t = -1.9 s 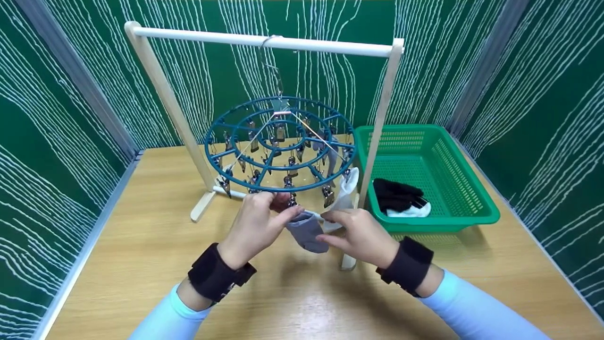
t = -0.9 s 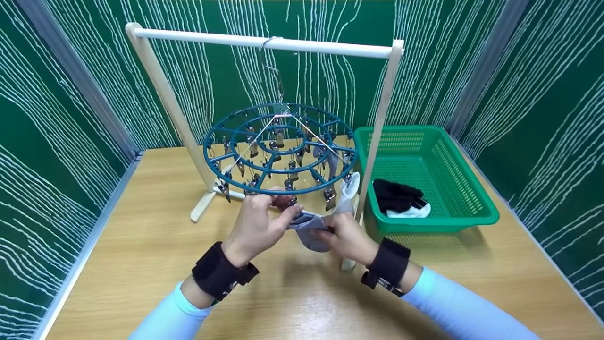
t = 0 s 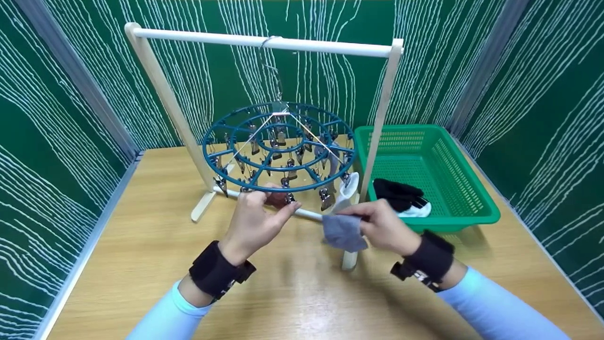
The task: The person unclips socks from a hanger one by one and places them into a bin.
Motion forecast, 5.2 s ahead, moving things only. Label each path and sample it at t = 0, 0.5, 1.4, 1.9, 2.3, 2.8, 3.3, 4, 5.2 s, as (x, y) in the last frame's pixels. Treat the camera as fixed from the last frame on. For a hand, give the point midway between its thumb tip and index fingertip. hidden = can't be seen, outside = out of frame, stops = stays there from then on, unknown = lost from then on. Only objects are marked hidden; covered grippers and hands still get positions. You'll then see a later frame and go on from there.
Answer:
gray sock: (343, 232) (383, 205) (415, 169) (398, 175) (396, 179) (395, 184) stops
left hand: (309, 202) (308, 200) (309, 199) (309, 200) (308, 201) (306, 199) (301, 196) (297, 195) (285, 198)
right hand: (356, 218) (396, 190) (433, 150) (419, 169) unknown

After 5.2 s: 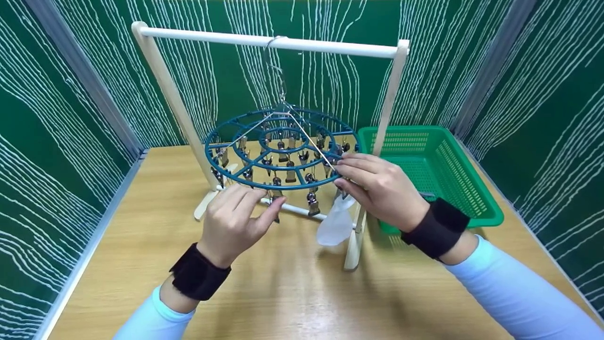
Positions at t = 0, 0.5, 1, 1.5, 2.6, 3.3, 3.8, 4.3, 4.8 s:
white sock: (336, 223) (336, 223) (336, 223) (336, 223) (336, 223) (336, 223) (336, 223) (303, 228) (305, 228)
left hand: (288, 197) (297, 183) (277, 179) (259, 174) (317, 199) stops
right hand: (347, 175) (337, 180) (344, 171) (345, 174) (339, 177) (351, 182) (342, 216) (318, 228) (319, 226)

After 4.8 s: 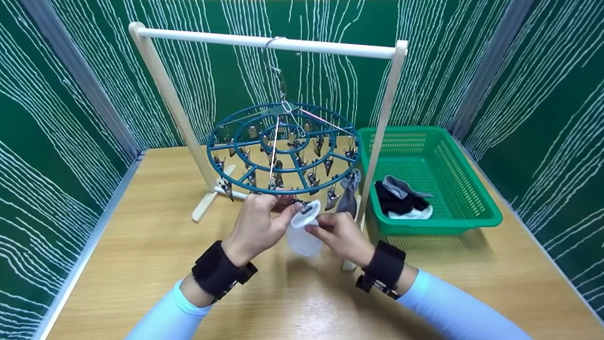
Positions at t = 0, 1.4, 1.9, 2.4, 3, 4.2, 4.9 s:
white sock: (304, 230) (379, 205) (412, 172) (411, 177) (397, 194) (394, 187) hidden
left hand: (312, 202) (307, 200) (308, 198) (308, 199) (308, 199) (305, 197) (298, 205)
right hand: (318, 227) (393, 189) (428, 156) (424, 162) (414, 185) (376, 177) (350, 175)

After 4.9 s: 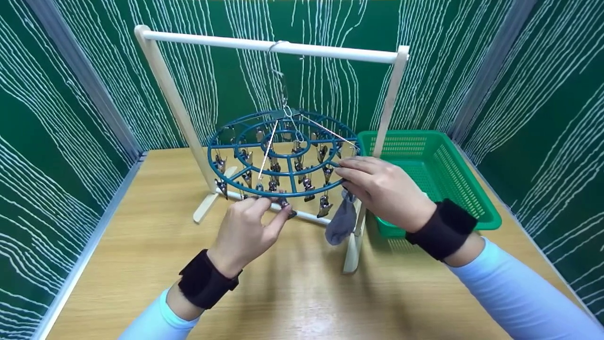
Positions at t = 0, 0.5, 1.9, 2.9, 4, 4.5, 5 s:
left hand: (299, 207) (305, 201) (254, 175) (307, 204) (315, 205) stops
right hand: (350, 177) (347, 178) (346, 176) (345, 175) (352, 177) (361, 196) (340, 223)

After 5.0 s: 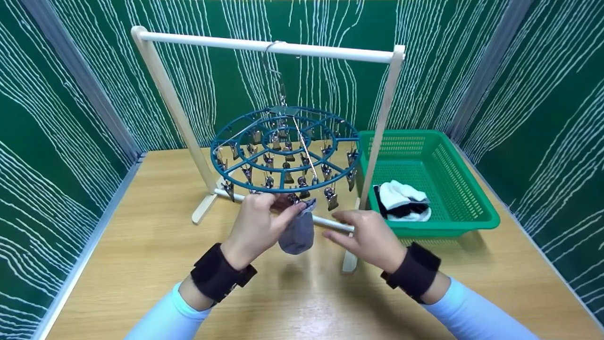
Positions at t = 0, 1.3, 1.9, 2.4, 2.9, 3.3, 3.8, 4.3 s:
gray sock: (297, 230) (303, 229) (313, 228) (335, 230) (377, 217) (401, 190) (412, 159) (405, 178)
right hand: (339, 223) (319, 226) (330, 224) (351, 227) (388, 209) (417, 171) (427, 142) (417, 163)

